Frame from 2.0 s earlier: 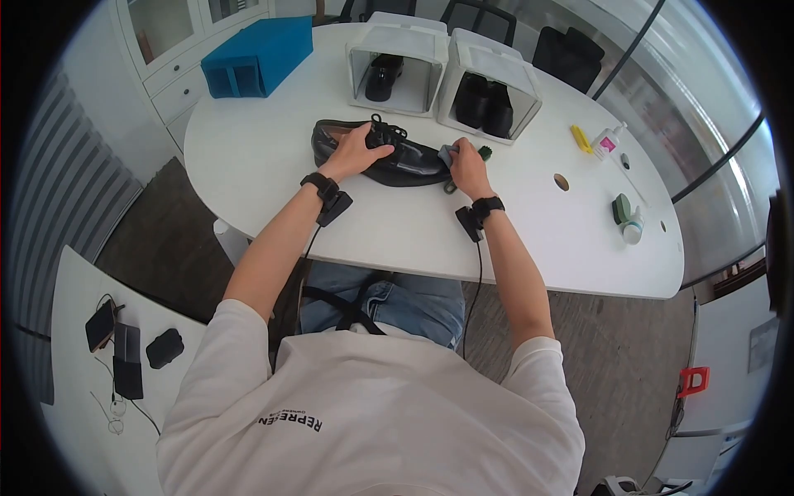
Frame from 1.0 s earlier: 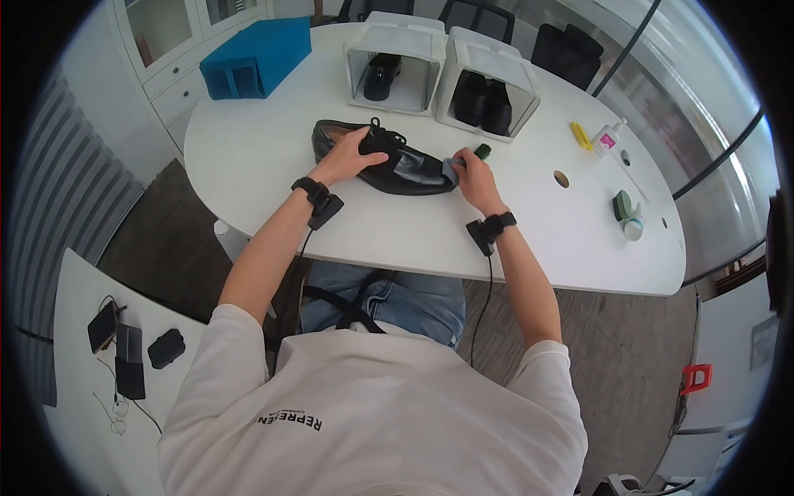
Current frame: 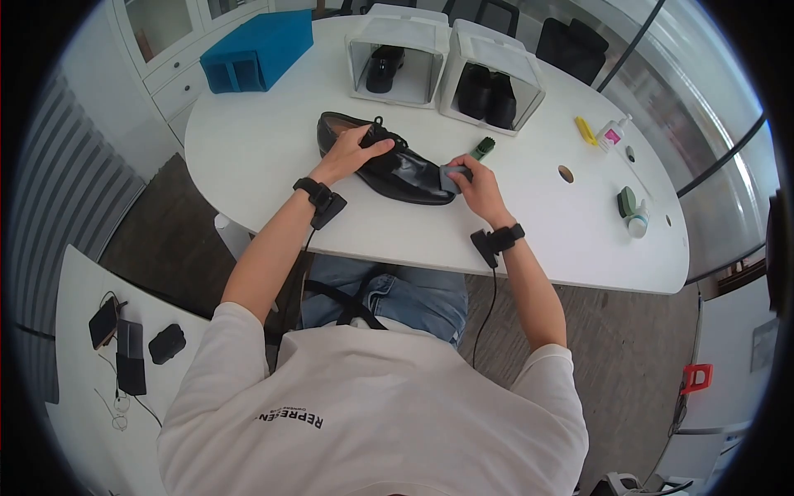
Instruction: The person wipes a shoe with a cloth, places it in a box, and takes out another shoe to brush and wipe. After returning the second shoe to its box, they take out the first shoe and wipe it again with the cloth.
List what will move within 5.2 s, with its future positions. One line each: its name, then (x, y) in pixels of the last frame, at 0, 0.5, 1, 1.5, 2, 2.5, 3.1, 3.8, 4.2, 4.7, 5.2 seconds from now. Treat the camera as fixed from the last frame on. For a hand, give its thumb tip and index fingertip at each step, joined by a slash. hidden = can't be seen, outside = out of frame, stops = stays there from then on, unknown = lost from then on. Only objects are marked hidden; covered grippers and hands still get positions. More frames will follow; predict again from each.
black leather lace-up shoe: (386, 162) (369, 189) (361, 160) (354, 163) (377, 162) (379, 173) (370, 152) (377, 167) (381, 171) (378, 164) (382, 164)
blue-grey cloth: (452, 179) (395, 181) (389, 197) (410, 188) (400, 188) (399, 137) (361, 192) (376, 124) (403, 138) (380, 192) (372, 218)
left hand: (390, 139)/(381, 147) (372, 136)/(362, 163) (356, 105)/(349, 127) (356, 117)/(344, 122) (376, 124)/(374, 127) (387, 126)/(395, 130) (353, 117)/(363, 125) (360, 119)/(372, 122) (390, 137)/(389, 128) (376, 129)/(380, 127) (380, 133)/(386, 127)
right hand: (451, 175)/(452, 168) (395, 176)/(392, 167) (394, 194)/(391, 181) (409, 185)/(410, 176) (402, 183)/(404, 173) (402, 135)/(403, 125) (369, 194)/(363, 183) (376, 120)/(375, 112) (399, 134)/(400, 125) (388, 193)/(385, 180) (388, 237)/(379, 230)

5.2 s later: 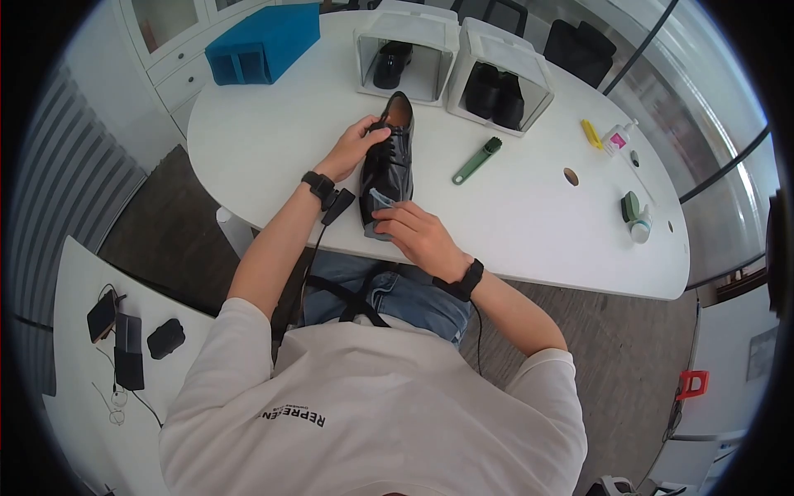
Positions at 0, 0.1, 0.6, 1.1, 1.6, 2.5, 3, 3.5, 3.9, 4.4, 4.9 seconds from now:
black leather lace-up shoe: (388, 161) (387, 159) (364, 148) (363, 160) (369, 163) (365, 176) (368, 168) (373, 171) (380, 171) stops
blue-grey cloth: (378, 216) (382, 213) (370, 185) (368, 145) (381, 121) (368, 160) (386, 143) (404, 134) (424, 121) (431, 128) (415, 99)
left hand: (387, 130)/(393, 124) (379, 126)/(386, 122) (339, 117)/(351, 118) (338, 118)/(353, 118) (345, 124)/(362, 126) (349, 128)/(367, 136) (349, 129)/(369, 137) (355, 132)/(372, 139) (360, 139)/(375, 137) stops
right hand: (394, 236)/(385, 228) (396, 233)/(388, 225) (385, 199)/(376, 186) (375, 141)/(372, 130) (385, 117)/(386, 108) (365, 165)/(366, 149) (387, 148)/(389, 136) (414, 136)/(414, 127) (426, 121)/(430, 115) (432, 126)/(434, 121) (412, 95)/(413, 93)

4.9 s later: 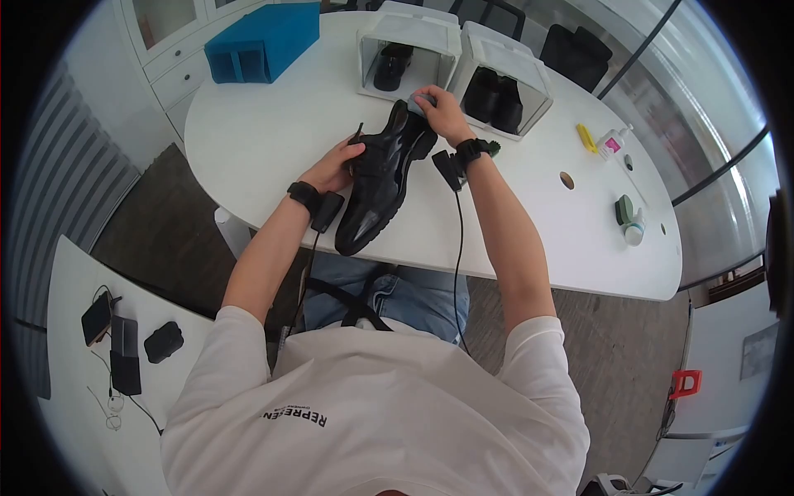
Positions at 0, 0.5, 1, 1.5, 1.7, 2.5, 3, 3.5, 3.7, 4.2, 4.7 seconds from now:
blue-grey cloth: (418, 102) (398, 114) (370, 162) (416, 118) (408, 98) (442, 138) (416, 131) (395, 137) (390, 145) (384, 171) (378, 179)
right hand: (415, 98)/(416, 96) (398, 113)/(396, 104) (375, 172)/(370, 162) (419, 112)/(422, 105) (409, 93)/(412, 88) (439, 131)/(434, 133) (414, 127)/(417, 119) (385, 147)/(389, 137) (382, 158)/(386, 151) (384, 189)/(381, 184) (385, 198)/(380, 197)

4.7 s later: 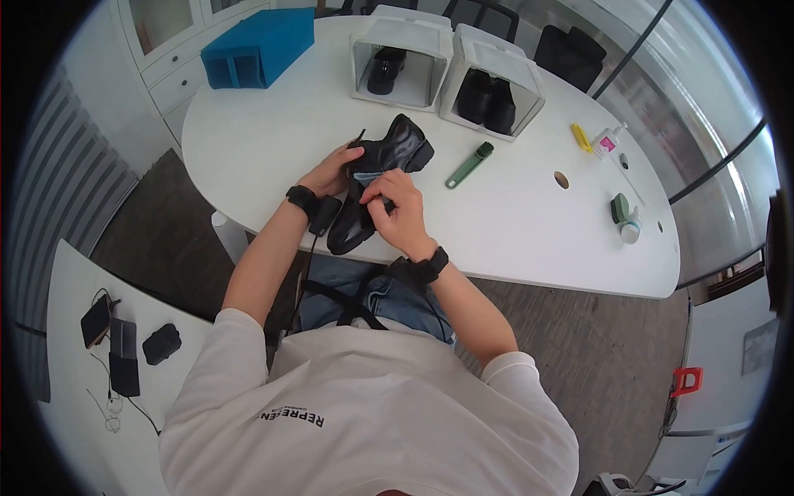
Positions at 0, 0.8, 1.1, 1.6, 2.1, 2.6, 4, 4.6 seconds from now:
black leather lace-up shoe: (373, 181) (379, 182) (381, 183) (386, 190) (385, 193) (385, 190) (383, 192) (394, 191)
blue-grey cloth: (370, 181) (382, 186) (384, 189) (394, 199) (418, 168) (422, 117) (446, 162) (456, 171)
left hand: (362, 146)/(374, 146) (366, 149)/(380, 145) (366, 150)/(381, 146) (373, 155)/(391, 149) (375, 154)/(390, 147) (373, 152)/(389, 144) (374, 153)/(387, 148) (387, 162)/(381, 152)
right hand: (377, 200)/(371, 199) (391, 205)/(386, 205) (395, 208)/(387, 206) (403, 216)/(396, 216) (419, 167)/(409, 153) (429, 119)/(423, 106) (448, 151)/(439, 154) (459, 155)/(452, 161)

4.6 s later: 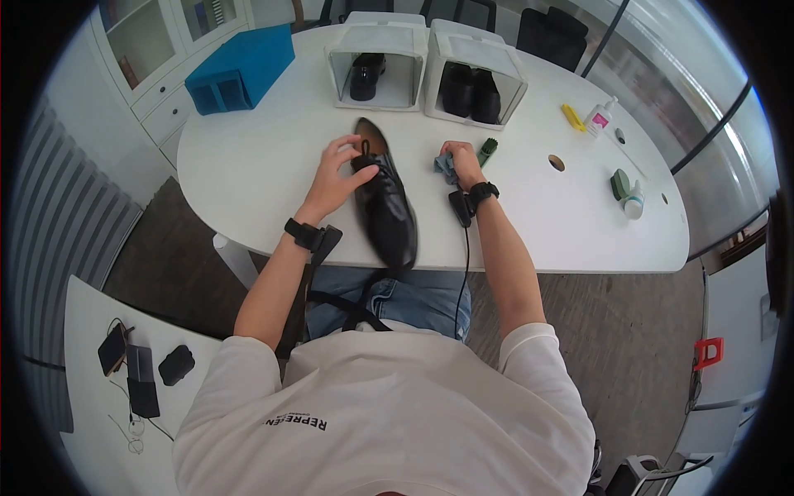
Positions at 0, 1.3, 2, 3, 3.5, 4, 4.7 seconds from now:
black leather lace-up shoe: (382, 195) (341, 133) (358, 147) (405, 69) (411, 66) (412, 66) (417, 70)
blue-grey cloth: (445, 167) (446, 168) (446, 167) (445, 185) (441, 192) stops
left hand: (371, 167)/(365, 158) (325, 150)/(301, 136) (346, 185)/(337, 160) (386, 101)/(380, 87) (390, 101)/(383, 92) (397, 70)/(386, 66) (414, 77)/(403, 63)
right hand: (447, 151)/(440, 158) (451, 150)/(444, 157) (451, 149)/(444, 158) (448, 164)/(443, 172) stops

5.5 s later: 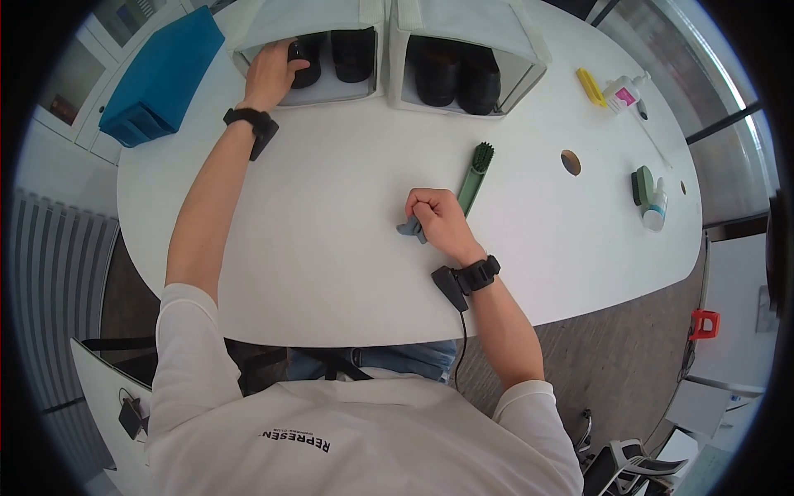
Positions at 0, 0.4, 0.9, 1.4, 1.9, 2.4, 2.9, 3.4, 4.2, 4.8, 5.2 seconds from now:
black leather lace-up shoe: (305, 60) (298, 82) (322, 152) (329, 161) (265, 160) (283, 150) stops
blue-grey cloth: (412, 228) (411, 231) (414, 233) (423, 202) (402, 203) (443, 182) stops
green shoe brush: (474, 180) (474, 180) (474, 180) (474, 180) (474, 180) (482, 193) (499, 176) (505, 157) (399, 164) (386, 168) (373, 195)
left hand: (304, 61)/(292, 41) (301, 116)/(282, 89) (349, 250)/(340, 223) (336, 262)/(316, 229) (309, 157)/(291, 148) (324, 148)/(330, 140) (313, 139)/(322, 135) (324, 146)/(334, 144) (335, 134)/(342, 136) (328, 139)/(336, 145) (329, 140)/(335, 145)
right hand: (420, 209)/(413, 219) (418, 210)/(412, 221) (419, 211)/(412, 220) (429, 184)/(424, 180) (419, 216)/(417, 192) (480, 171)/(501, 176) (497, 186)/(504, 170) (502, 167)/(511, 154) (416, 147)/(404, 169) (388, 175)/(380, 184) (387, 182)/(383, 192)

